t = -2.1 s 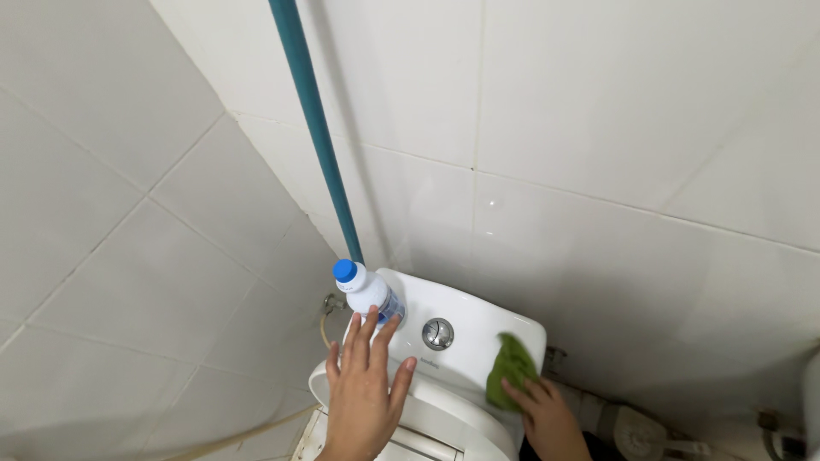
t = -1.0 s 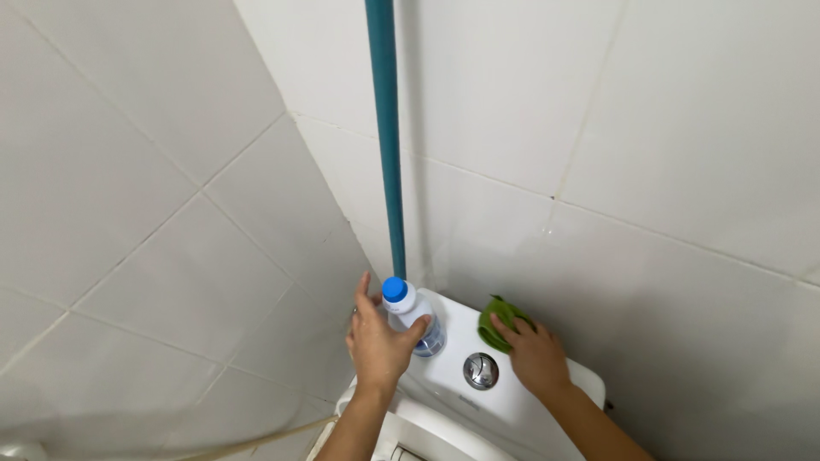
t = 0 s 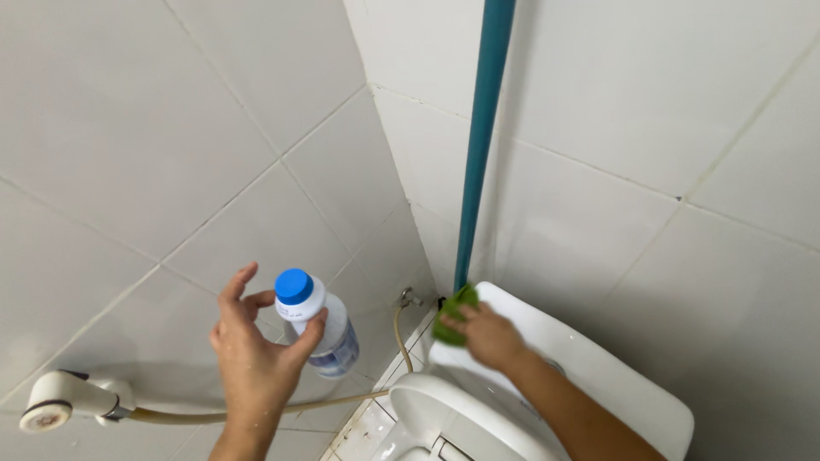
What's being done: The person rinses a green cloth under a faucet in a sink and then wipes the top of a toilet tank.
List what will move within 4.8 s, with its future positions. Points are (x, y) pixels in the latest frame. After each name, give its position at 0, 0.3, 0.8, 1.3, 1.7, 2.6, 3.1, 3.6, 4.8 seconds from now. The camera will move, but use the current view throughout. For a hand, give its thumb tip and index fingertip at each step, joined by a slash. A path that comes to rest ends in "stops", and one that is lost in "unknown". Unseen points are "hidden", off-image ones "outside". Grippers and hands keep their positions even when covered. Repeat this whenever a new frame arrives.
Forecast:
green cloth: (455, 316) (473, 364) (598, 443) (596, 340) (651, 400) (627, 436) (625, 399) (679, 423) (654, 411)
white bottle with blue cap: (319, 327) (377, 330) (484, 327) stops
left hand: (322, 316)/(250, 267) (378, 326)/(318, 273) (498, 318)/(444, 267) (508, 310)/(458, 268) (492, 340)/(435, 297) outside/(574, 417) outside/(477, 456) outside (466, 441)/(462, 423)
right hand: (480, 338)/(445, 318) (500, 376)/(469, 382) outside (622, 369)/(588, 336) (668, 426)/(639, 392) outside/(611, 439) (643, 446)/(613, 406) (693, 426)/(691, 404) (649, 434)/(653, 421)

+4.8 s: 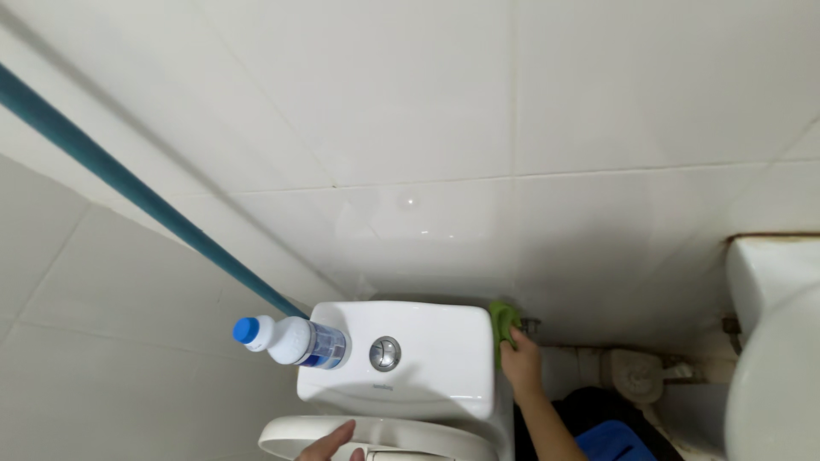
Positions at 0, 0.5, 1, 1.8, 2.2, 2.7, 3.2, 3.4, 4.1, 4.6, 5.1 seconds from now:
green cloth: (505, 325) (504, 329) (501, 377) (507, 323) (468, 299) (421, 289) (392, 311) (379, 294) (438, 305) (512, 378) (499, 332)
left hand: (356, 446)/(351, 432) (357, 443)/(350, 428) outside/(366, 435) outside outside outside/(328, 454) outside/(293, 452) (297, 460)/(283, 438) (394, 418)/(374, 369) (379, 422)/(360, 382) (375, 423)/(360, 392)
right hand: (506, 347)/(509, 333) (504, 343)/(503, 332) (505, 405)/(507, 382) (504, 348)/(508, 335) (484, 306)/(477, 296) (442, 295)/(427, 294) (414, 344)/(384, 322) (402, 321)/(377, 299) (444, 342)/(430, 315) (505, 407)/(503, 372) (498, 370)/(486, 339)

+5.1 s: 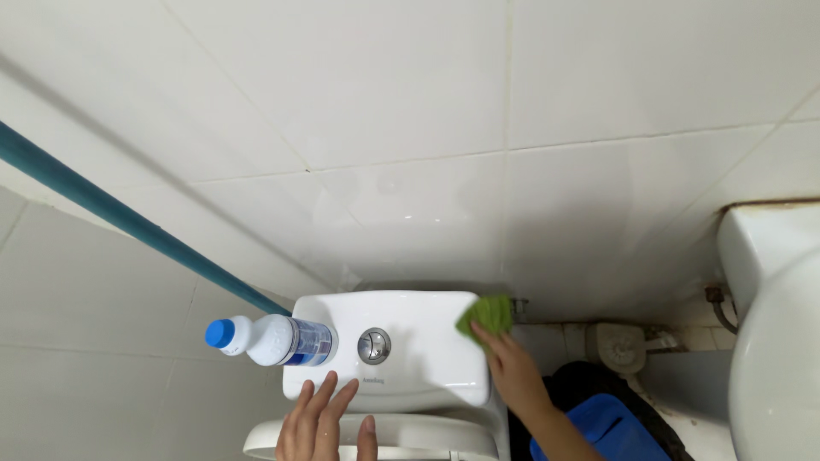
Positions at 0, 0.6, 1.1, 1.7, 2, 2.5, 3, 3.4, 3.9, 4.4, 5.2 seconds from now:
green cloth: (487, 318) (393, 352) (434, 311) (434, 295) (484, 335) (487, 312) (489, 311) (497, 355) (499, 322) (487, 295) (507, 332)
left hand: (366, 416)/(349, 386) (363, 421)/(344, 392) (344, 438)/(320, 411) (344, 444)/(325, 414) (361, 451)/(343, 422) outside outside outside (384, 439)/(368, 397) (377, 421)/(361, 373) (302, 419)/(274, 381)
right hand: (488, 354)/(475, 325) (414, 391)/(404, 383) (436, 340)/(426, 329) (433, 319)/(421, 305) (476, 362)/(471, 341) (475, 332)/(470, 309) (478, 334)/(473, 310) (482, 376)/(479, 348) (483, 350)/(478, 323) (477, 323)/(473, 297) (491, 361)/(485, 331)

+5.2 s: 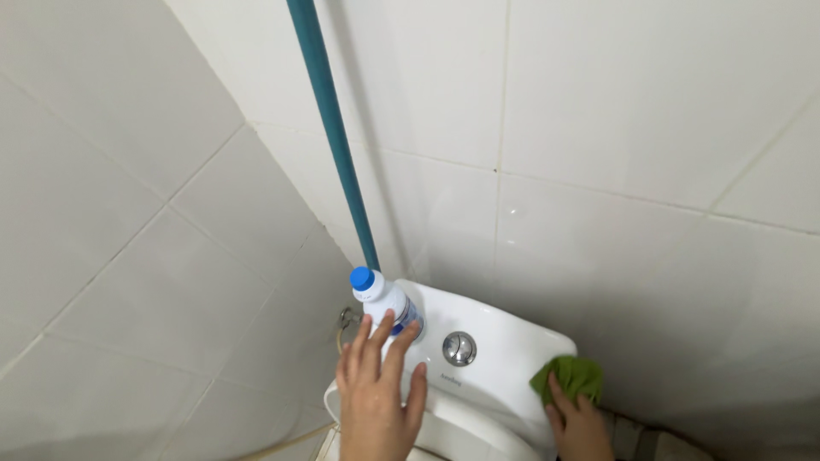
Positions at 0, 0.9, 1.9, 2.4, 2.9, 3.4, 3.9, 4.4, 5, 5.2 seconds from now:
green cloth: (569, 380) (550, 346) (568, 347) (550, 368) (453, 286) (486, 286) (527, 316) (512, 321) (466, 301) (430, 295)
white bottle with blue cap: (386, 303) (386, 303) (386, 303) (386, 303) (386, 303) (386, 303) (386, 303) (386, 303) (381, 306) (352, 305)
left hand: (421, 368)/(413, 326) (422, 378)/(414, 331) (419, 383)/(411, 340) (405, 394)/(394, 353) (389, 399)/(381, 360) (395, 400)/(387, 363) (400, 400)/(391, 362) (402, 350)/(333, 303) (385, 295)/(327, 270) (348, 292)/(292, 273)
right hand: (546, 402)/(547, 372) (530, 376)/(530, 346) (546, 366)/(554, 340) (530, 400)/(525, 368) (458, 308)/(443, 295) (496, 311)/(477, 299) (534, 339)/(513, 320) (520, 352)/(506, 307) (482, 324)/(455, 298) (448, 312)/(418, 292)

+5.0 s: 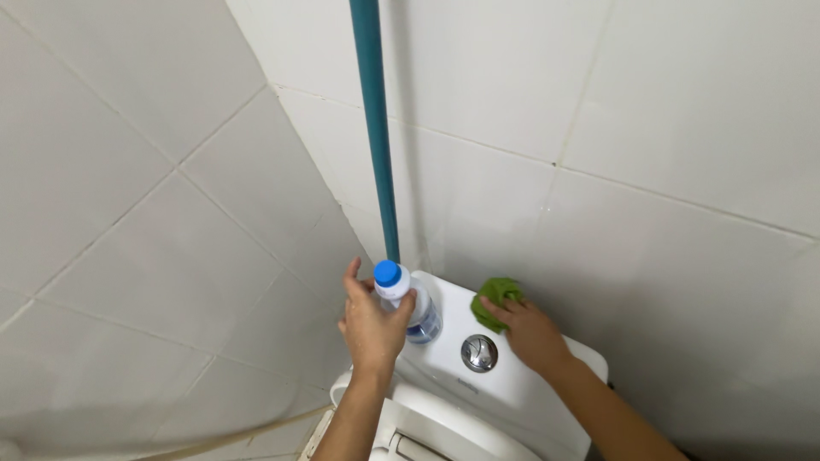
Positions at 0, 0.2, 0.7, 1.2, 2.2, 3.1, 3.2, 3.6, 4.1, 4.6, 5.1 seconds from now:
green cloth: (496, 302) (456, 292) (407, 303) (504, 296) (569, 359) (572, 367) (573, 358) (573, 402) (547, 334) (553, 327) (548, 355)
white bottle with blue cap: (409, 303) (377, 302) (320, 301) (405, 310) (399, 294) stops
left hand: (416, 294)/(353, 260) (377, 288)/(316, 262) (325, 287)/(258, 257) (409, 302)/(360, 263) (409, 317)/(338, 274) outside/(580, 424) outside/(592, 431) (600, 423)/(567, 376) (586, 348)/(538, 329) (579, 346)/(544, 321) (583, 370)/(546, 342)
right hand: (511, 328)/(484, 298) (474, 311)/(443, 288) (439, 315)/(398, 318) (512, 304)/(494, 305) (570, 399)/(551, 358) (561, 400)/(542, 366) (555, 395)/(539, 358) (591, 382)/(561, 342) (647, 371)/(616, 346) (639, 374)/(609, 348) (635, 365)/(609, 343)

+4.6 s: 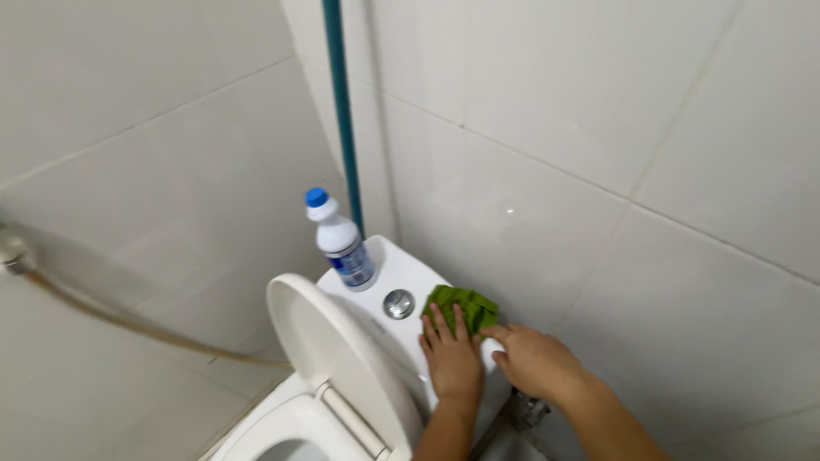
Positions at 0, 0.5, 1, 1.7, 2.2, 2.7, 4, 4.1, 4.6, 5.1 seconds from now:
green cloth: (460, 312) (458, 346) (463, 347) (461, 350) (444, 338) (437, 337) (465, 339) (468, 327) (440, 284) (420, 286)
left hand: (477, 336)/(454, 306) (485, 370)/(460, 334) (480, 372)/(466, 333) (479, 373)/(454, 338) (461, 358)/(431, 330) (459, 360)/(424, 337) (487, 367)/(462, 333) (482, 353)/(456, 320) (449, 305)/(431, 276) (427, 310)/(406, 280)

